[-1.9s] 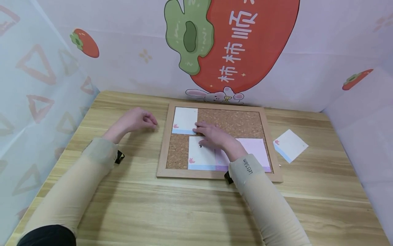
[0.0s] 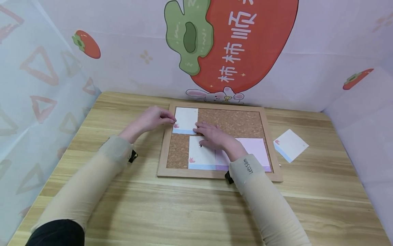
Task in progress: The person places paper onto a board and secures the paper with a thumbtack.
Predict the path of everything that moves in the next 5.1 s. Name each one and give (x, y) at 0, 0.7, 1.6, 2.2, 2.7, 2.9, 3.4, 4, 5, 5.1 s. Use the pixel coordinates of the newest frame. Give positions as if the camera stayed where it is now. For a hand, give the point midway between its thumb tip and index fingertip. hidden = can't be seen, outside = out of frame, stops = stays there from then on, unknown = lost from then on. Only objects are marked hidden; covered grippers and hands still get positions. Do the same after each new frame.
small metal thumbtack: (175, 121) (186, 125) (186, 126) (186, 126) hidden hidden hidden hidden hidden hidden
left hand: (171, 121) (182, 125) stops

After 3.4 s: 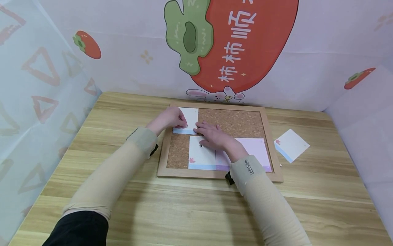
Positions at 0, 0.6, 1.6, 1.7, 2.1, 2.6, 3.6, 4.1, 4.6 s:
left hand: (183, 126) (182, 126) (183, 126) (183, 126) (183, 126) (182, 126) (170, 126) (167, 128) (167, 128)

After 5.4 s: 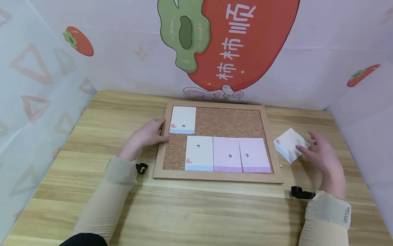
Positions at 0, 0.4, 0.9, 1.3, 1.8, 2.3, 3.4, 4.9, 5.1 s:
white note paper with blue stripe: (292, 145) (291, 145) (290, 144) (291, 144) (299, 137) (298, 133) (248, 118) (209, 120) (209, 121)
right hand: (301, 138) (300, 145) (296, 146) (295, 144) (306, 136) (303, 138) (253, 122) (215, 119) (214, 121)

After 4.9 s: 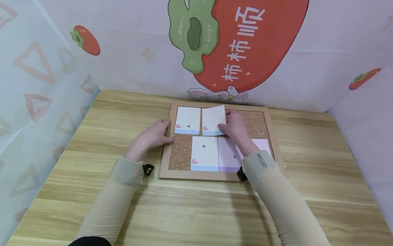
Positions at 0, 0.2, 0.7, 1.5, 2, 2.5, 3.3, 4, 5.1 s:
right hand: (220, 120) (219, 121) (216, 123) (219, 128) (218, 128) (218, 128) (218, 128) (231, 131) (288, 159)

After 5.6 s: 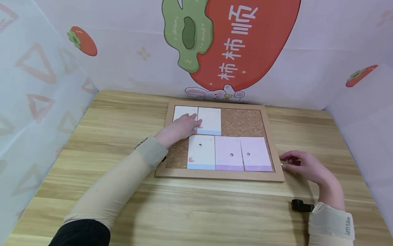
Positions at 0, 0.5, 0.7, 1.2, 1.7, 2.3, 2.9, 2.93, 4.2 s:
small metal thumbtack: (282, 164) (282, 164) (282, 164) (282, 163) (284, 160) (287, 152) (285, 147) (285, 147) (276, 144)
right hand: (280, 163) (280, 163) (280, 164) (281, 164) (285, 161) (287, 154) (285, 148) (285, 148) (276, 143)

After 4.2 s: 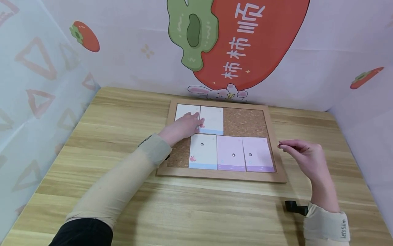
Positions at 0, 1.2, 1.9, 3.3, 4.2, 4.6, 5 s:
small metal thumbtack: (279, 145) (244, 126) (223, 121) (216, 123) stops
right hand: (279, 145) (242, 127) (222, 122) (213, 123) stops

